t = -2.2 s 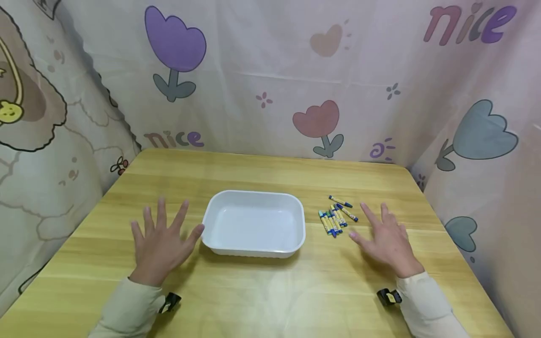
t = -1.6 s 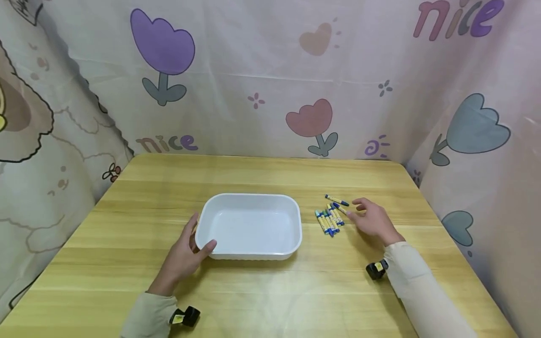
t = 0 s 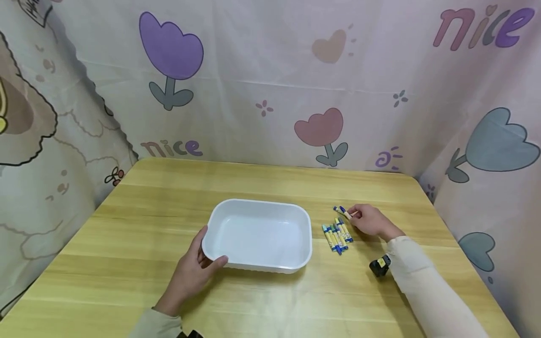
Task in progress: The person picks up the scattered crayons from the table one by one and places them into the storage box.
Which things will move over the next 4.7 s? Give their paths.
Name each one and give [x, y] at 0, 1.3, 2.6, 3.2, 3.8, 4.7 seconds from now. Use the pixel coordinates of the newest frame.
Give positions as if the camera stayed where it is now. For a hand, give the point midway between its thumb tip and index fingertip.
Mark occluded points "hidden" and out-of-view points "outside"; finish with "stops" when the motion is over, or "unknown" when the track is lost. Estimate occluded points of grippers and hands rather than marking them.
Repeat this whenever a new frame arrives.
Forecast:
blue crayon with yellow wrapper: [347, 215] [334, 202] [311, 203] [296, 207] [283, 210] [262, 236]
right hand: [345, 218] [329, 202] [304, 202] [288, 208] [275, 212] [269, 213]

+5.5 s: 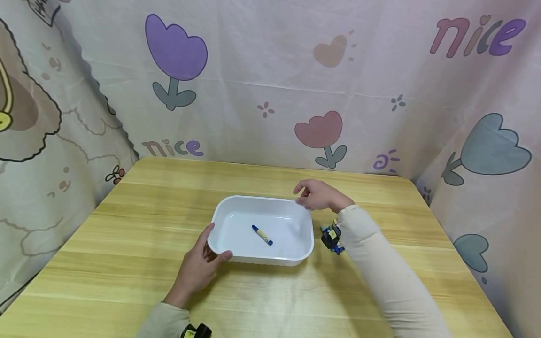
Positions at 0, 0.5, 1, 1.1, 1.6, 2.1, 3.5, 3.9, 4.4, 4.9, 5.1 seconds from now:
dark teal crayon with yellow wrapper: [344, 216] [344, 216] [344, 216] [344, 216] [342, 214] [342, 213] [327, 203] [320, 202] [311, 202] [298, 204] [294, 207]
right hand: [290, 200] [311, 199] [327, 206] [330, 207] [338, 213] [339, 215] [319, 202] [312, 201] [301, 201] [289, 203] [283, 206]

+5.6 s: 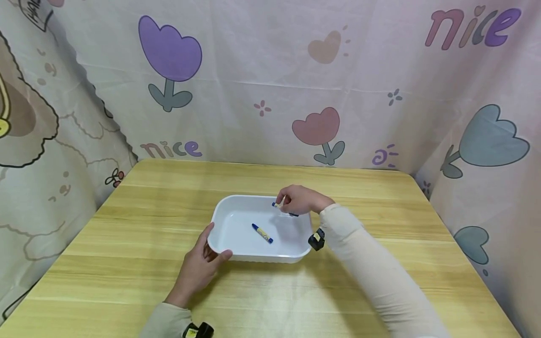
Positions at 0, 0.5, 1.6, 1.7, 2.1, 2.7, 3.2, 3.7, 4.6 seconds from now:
dark teal crayon with yellow wrapper: [284, 209] [283, 210] [276, 228] stops
blue crayon with yellow wrapper: [344, 228] [344, 228] [344, 228] [344, 228] [344, 228] [344, 228] [344, 228] [345, 229] [339, 215]
right hand: [273, 209] [271, 211] [295, 199] [300, 199] [315, 204] [332, 214] [337, 221] [336, 223] [330, 210]

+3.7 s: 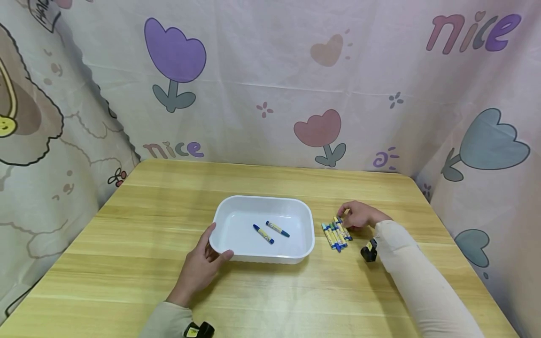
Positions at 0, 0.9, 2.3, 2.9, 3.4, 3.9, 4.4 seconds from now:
blue crayon with yellow wrapper: [346, 230] [340, 217] [302, 210] [290, 214] [282, 227] stops
right hand: [337, 224] [332, 211] [290, 204] [278, 209] [281, 208] [298, 204] [315, 208]

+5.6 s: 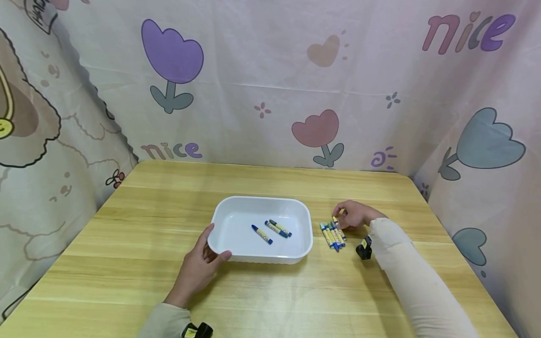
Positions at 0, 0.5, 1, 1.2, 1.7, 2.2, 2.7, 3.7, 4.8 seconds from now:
black crayon with yellow wrapper: [340, 228] [340, 220] [337, 214] [335, 212] [326, 209] [313, 210] [298, 209] [275, 219] [270, 237]
right hand: [332, 224] [331, 216] [327, 210] [325, 208] [316, 204] [300, 204] [286, 206] [265, 214] [308, 205]

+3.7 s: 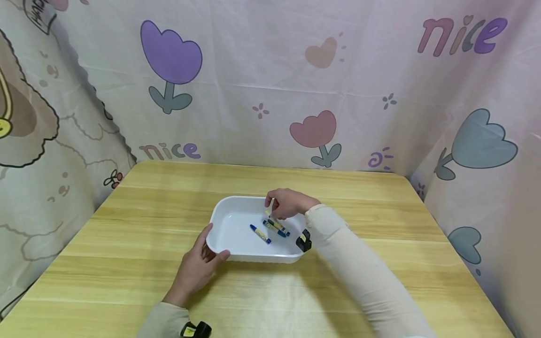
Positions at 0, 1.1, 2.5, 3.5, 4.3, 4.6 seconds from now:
black crayon with yellow wrapper: [273, 219] [268, 236] stops
gray-blue crayon with yellow wrapper: hidden hidden [337, 230] [308, 209] [287, 213] [275, 228]
right hand: [263, 214] [306, 204] [328, 223] [297, 203] [274, 208] [275, 208]

